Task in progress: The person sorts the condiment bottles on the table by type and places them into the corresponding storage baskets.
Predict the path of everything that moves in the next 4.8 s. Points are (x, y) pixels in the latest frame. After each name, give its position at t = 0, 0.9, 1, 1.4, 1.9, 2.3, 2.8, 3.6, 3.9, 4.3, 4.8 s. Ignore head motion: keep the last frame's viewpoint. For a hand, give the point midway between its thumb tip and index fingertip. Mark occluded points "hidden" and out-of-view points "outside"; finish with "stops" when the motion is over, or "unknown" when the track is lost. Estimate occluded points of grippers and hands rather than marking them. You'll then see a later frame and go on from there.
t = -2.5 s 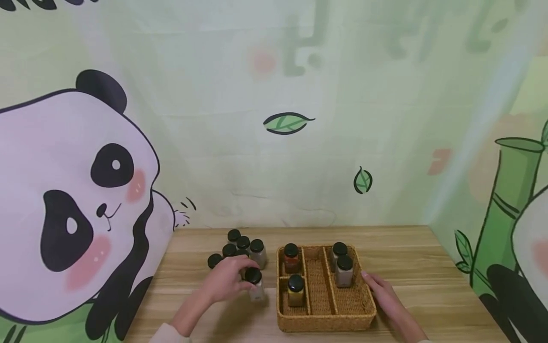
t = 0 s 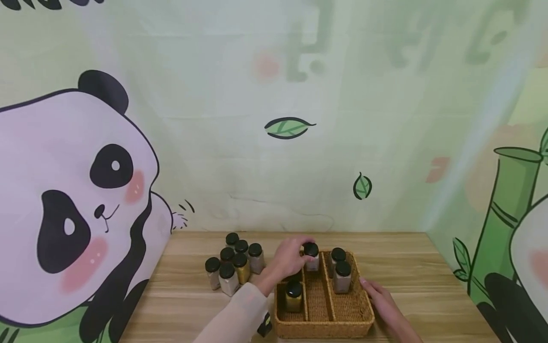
left hand: (310, 243) (310, 247) (310, 247) (309, 247) (287, 239) (252, 240) (231, 250) (231, 263) (235, 267) stops

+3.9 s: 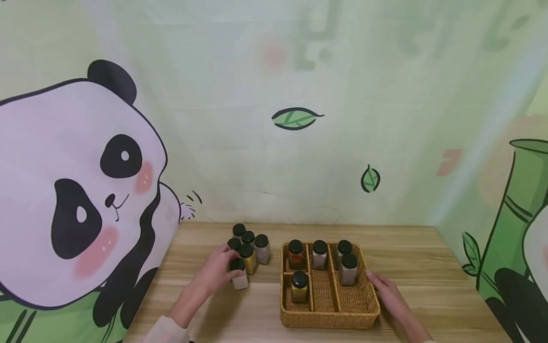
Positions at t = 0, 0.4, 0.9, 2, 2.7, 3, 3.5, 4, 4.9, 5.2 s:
black-lidded jar of white seasoning: (239, 273) (239, 274) (239, 273) (266, 262) (314, 257) (319, 263) (320, 266) stops
left hand: (241, 258) (241, 259) (242, 259) (266, 250) (310, 245) (316, 249) (318, 253) (320, 255) (318, 253) (309, 250)

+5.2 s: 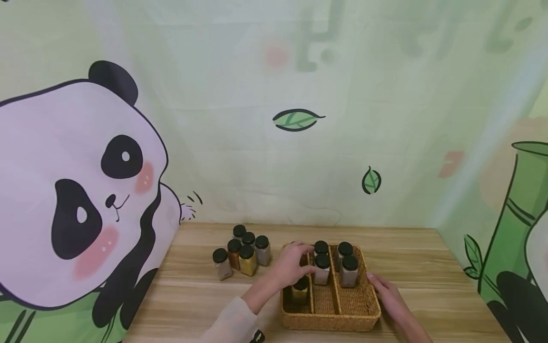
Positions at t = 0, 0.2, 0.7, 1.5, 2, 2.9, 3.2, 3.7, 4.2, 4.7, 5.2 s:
black-lidded jar of yellow spice: (248, 261) (248, 261) (248, 261) (248, 262) (250, 268) (257, 267) (264, 265) (282, 273) (299, 291) (300, 298) (301, 303)
left hand: (310, 251) (297, 247) (257, 243) (247, 248) (251, 252) (257, 253) (265, 251) (282, 258) (297, 276) (300, 285) (301, 292)

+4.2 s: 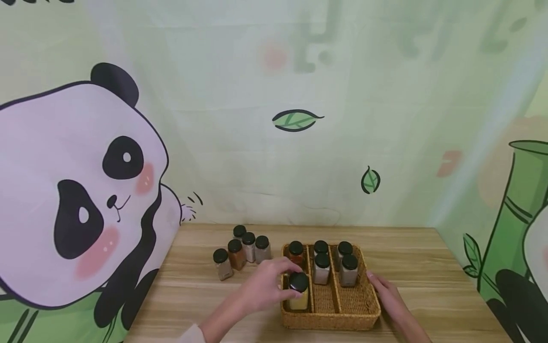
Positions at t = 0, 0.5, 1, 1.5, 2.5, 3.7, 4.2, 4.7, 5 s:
black-lidded jar of yellow spice: (299, 291) (301, 297) stops
black-lidded jar of red spice: (237, 254) (237, 254) (237, 254) (237, 254) (237, 254) (237, 253) (238, 253) (256, 250) (271, 252)
left hand: (297, 275) (300, 284) (301, 291) (302, 291) (249, 238) (239, 240) (241, 240) (259, 237) (272, 238)

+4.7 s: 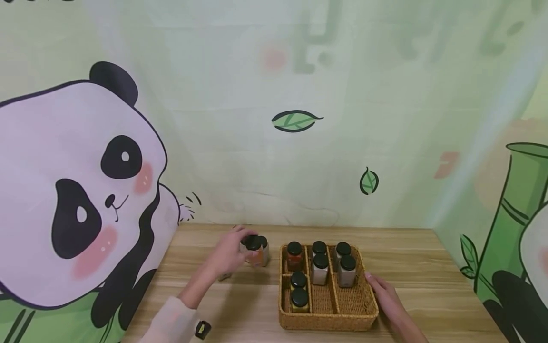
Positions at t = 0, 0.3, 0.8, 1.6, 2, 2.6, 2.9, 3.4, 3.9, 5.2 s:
black-lidded jar of red spice: (254, 251) (270, 252) (284, 256) (296, 262) stops
left hand: (257, 238) (271, 238) (284, 241) (294, 249) (293, 252) (293, 254) (287, 253) (252, 237) (227, 239) (224, 249)

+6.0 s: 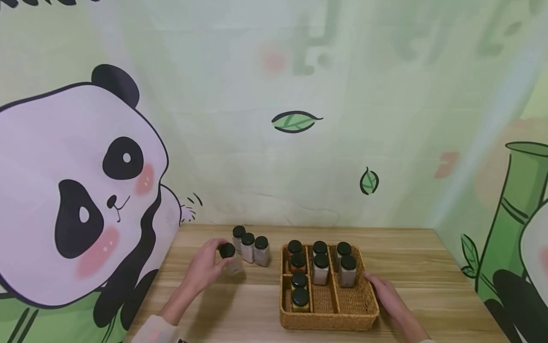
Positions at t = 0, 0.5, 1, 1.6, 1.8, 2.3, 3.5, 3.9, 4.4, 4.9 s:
black-lidded jar of gray-brown spice: (230, 258) (255, 252) (292, 258) (333, 267) (342, 272) (351, 284) stops
left hand: (231, 244) (256, 238) (291, 243) (330, 255) (337, 258) (347, 270) (347, 271) (345, 271) (320, 255) (276, 237)

